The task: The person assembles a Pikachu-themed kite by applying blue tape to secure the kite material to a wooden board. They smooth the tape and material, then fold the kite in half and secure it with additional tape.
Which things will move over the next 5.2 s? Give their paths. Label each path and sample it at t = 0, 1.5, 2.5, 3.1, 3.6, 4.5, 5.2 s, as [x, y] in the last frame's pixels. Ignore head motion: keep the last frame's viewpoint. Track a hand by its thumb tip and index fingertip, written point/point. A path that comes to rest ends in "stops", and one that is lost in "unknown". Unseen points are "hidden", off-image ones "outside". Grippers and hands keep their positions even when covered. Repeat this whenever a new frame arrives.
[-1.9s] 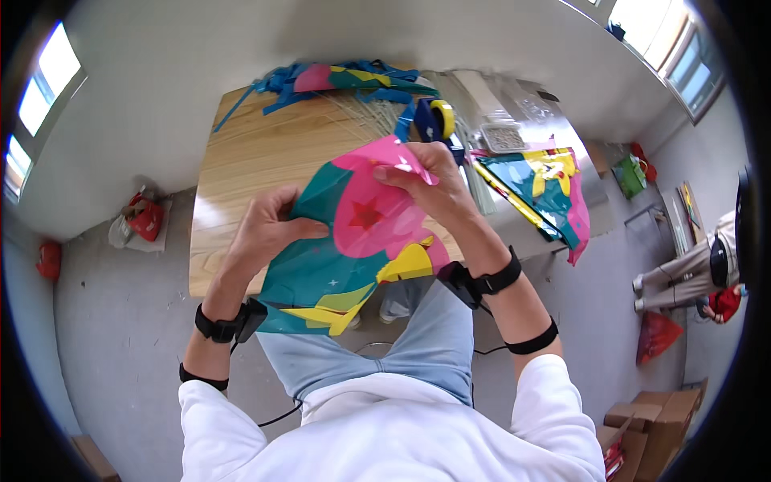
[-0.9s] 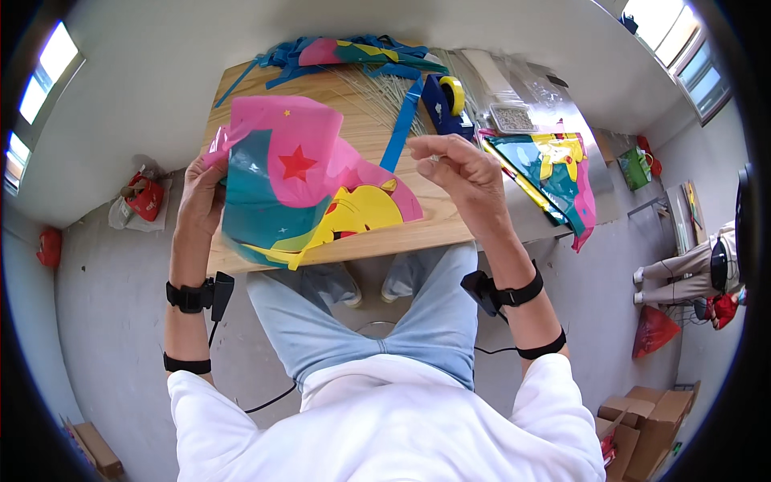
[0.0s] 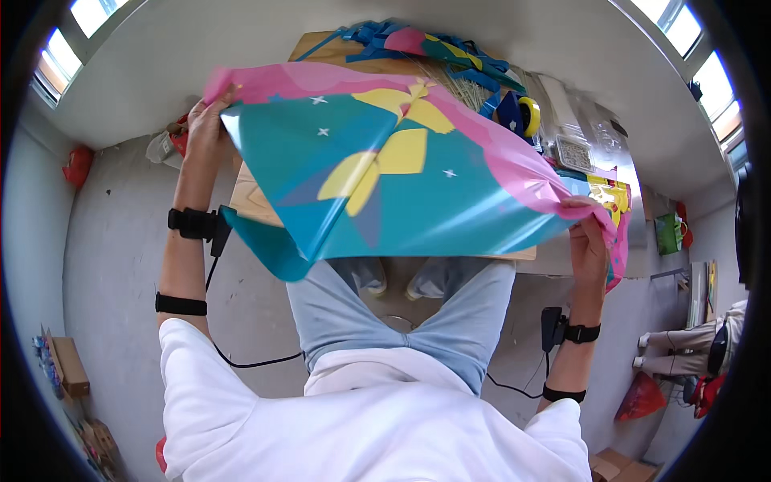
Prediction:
Pikachu kite sheet: [385, 151] [360, 185] [360, 178] [361, 183] [377, 193] [393, 188] [384, 190]
blue ribbon strip: [490, 105] [490, 105] [489, 124] [488, 119] [482, 76] [490, 94] [490, 94]
left hand: [229, 90]/[229, 86] [315, 244]/[316, 204] [368, 247]/[382, 205] [354, 248]/[367, 198] [358, 260]/[379, 214] [386, 255]/[392, 202] [395, 254]/[400, 203]
right hand: [591, 207]/[576, 202] [495, 189]/[503, 181] [466, 161]/[472, 148] [467, 162]/[467, 156] [470, 100]/[493, 84] [389, 236]/[406, 203] [390, 231]/[405, 199]

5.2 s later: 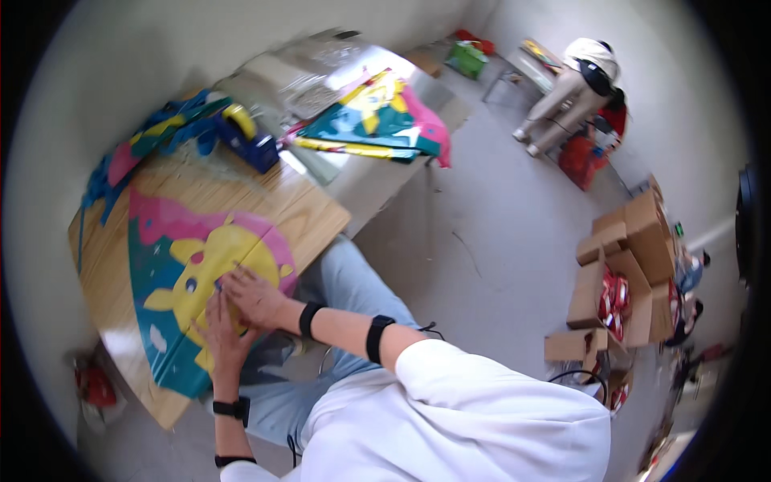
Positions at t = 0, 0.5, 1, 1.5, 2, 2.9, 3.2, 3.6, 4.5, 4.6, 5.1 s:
Pikachu kite sheet: [205, 299] [207, 306] [207, 306] [208, 313] [210, 313] [216, 320] [216, 315] [216, 319] stops
left hand: [260, 329]/[223, 295] [262, 334]/[217, 301] [206, 377]/[172, 357] [243, 346]/[210, 323] [274, 344]/[225, 312] [219, 367]/[181, 358] [183, 373]/[155, 374] [208, 373]/[177, 366] unknown
right hand: [240, 318]/[223, 286] [249, 311]/[232, 280] [250, 311]/[231, 279] [250, 328]/[232, 292] [281, 272]/[280, 237] [252, 322]/[237, 290] [251, 321]/[236, 288] [269, 311]/[258, 277] [219, 194]/[220, 178] [215, 186]/[215, 168] [216, 158]/[219, 150]

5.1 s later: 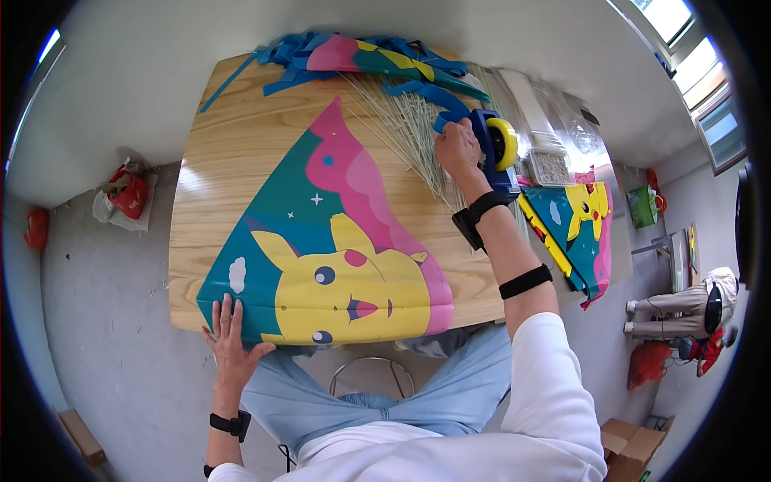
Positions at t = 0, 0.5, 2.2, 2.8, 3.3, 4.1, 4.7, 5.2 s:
blue ribbon strip: [436, 95] [428, 54] [421, 120] [620, 109] [569, 99] [509, 191] [528, 214] [528, 214]
left hand: [276, 345]/[237, 304] [275, 347]/[237, 304] [273, 348]/[237, 302] [264, 344]/[232, 299] [258, 342]/[229, 298] [263, 341]/[232, 299] [262, 331]/[235, 297] [265, 334]/[237, 301]
right hand: [437, 140]/[444, 133] [370, 56]/[385, 35] [376, 141]/[374, 133] [672, 125]/[669, 121] [595, 47]/[590, 43] [528, 200]/[535, 207] [449, 208]/[452, 204] [462, 204]/[465, 201]

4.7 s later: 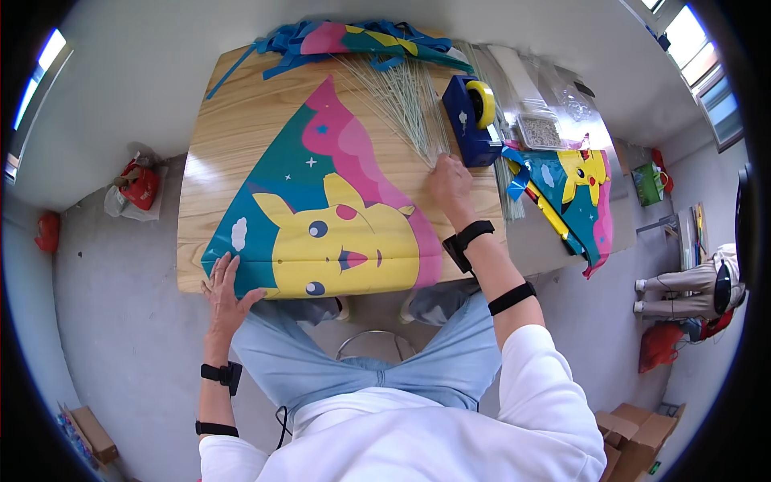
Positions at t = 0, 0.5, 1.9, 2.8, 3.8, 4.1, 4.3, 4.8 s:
thin pale kite rod: hidden hidden [269, 280] [284, 255] [312, 206] [314, 216] stops
left hand: [261, 292]/[236, 260] [264, 295]/[238, 264] [268, 281]/[268, 284] [298, 266]/[297, 269] [270, 284]/[262, 267] [280, 286]/[278, 262] [284, 283]/[279, 258] [234, 277]/[223, 257]
right hand: [437, 170]/[440, 166] [450, 166]/[453, 164] [395, 291]/[394, 284] [352, 283]/[347, 276] [330, 218]/[328, 202] [292, 296]/[289, 258] [289, 298]/[290, 256] [295, 297]/[295, 257]

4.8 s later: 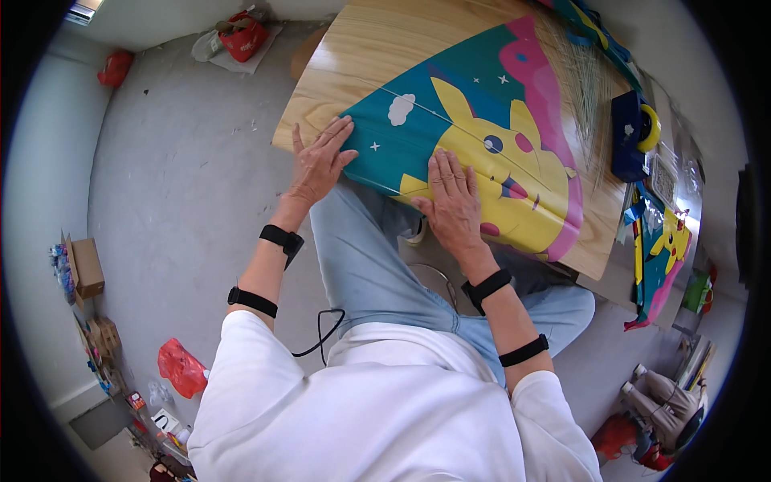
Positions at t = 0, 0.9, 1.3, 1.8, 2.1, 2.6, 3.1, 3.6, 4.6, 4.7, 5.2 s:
thin pale kite rod: [465, 130] [465, 130] [465, 130] [471, 131] [478, 136] [451, 156] [453, 159] [453, 172] [454, 165] stops
left hand: [351, 150]/[348, 124] [398, 179]/[408, 153] [395, 178]/[409, 153] [409, 185]/[414, 155] [411, 187]/[415, 156] [404, 181]/[409, 153] [403, 181]/[407, 155] [417, 152]/[420, 146] [422, 150]/[423, 152] stops
right hand: [414, 200]/[435, 161] [444, 209]/[474, 174] [522, 232]/[549, 211] [504, 160]/[508, 150] [507, 158]/[509, 148] [504, 191]/[505, 187] [512, 197]/[512, 192] [548, 229]/[558, 228] [548, 214]/[555, 215] [548, 212]/[554, 213] [544, 210]/[551, 210]

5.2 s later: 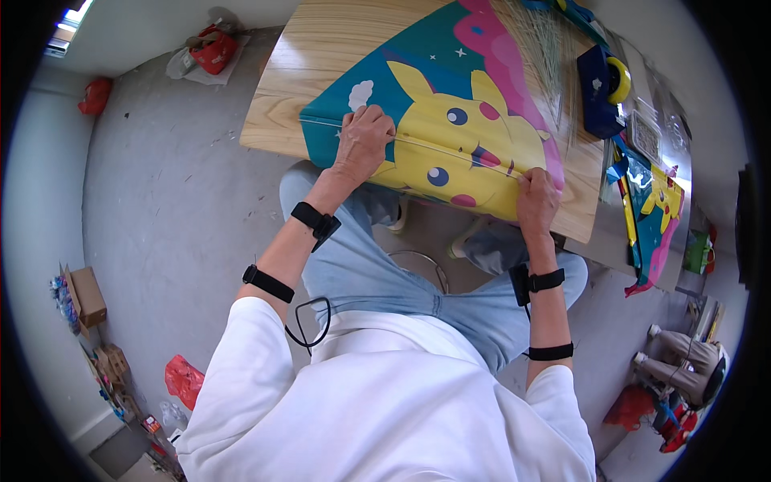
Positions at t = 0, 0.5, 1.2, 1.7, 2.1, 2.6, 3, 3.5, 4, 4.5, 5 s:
left hand: [388, 133]/[388, 134] [386, 134]/[387, 134] [389, 131]/[392, 131] [399, 131]/[400, 134] [397, 132]/[397, 132] [400, 134]/[400, 133] [402, 134]/[401, 133] [402, 133]/[401, 133] [403, 134]/[403, 132] [358, 132]/[357, 126] [371, 140]/[371, 136]
right hand: [520, 178]/[527, 177] [517, 177]/[523, 178] [516, 176]/[523, 177] [524, 175]/[530, 176] [519, 174]/[525, 175] [532, 181]/[535, 179] [528, 179]/[531, 178] [525, 178]/[532, 178] [521, 174]/[532, 180] [522, 174]/[533, 181] [543, 176]/[548, 180]

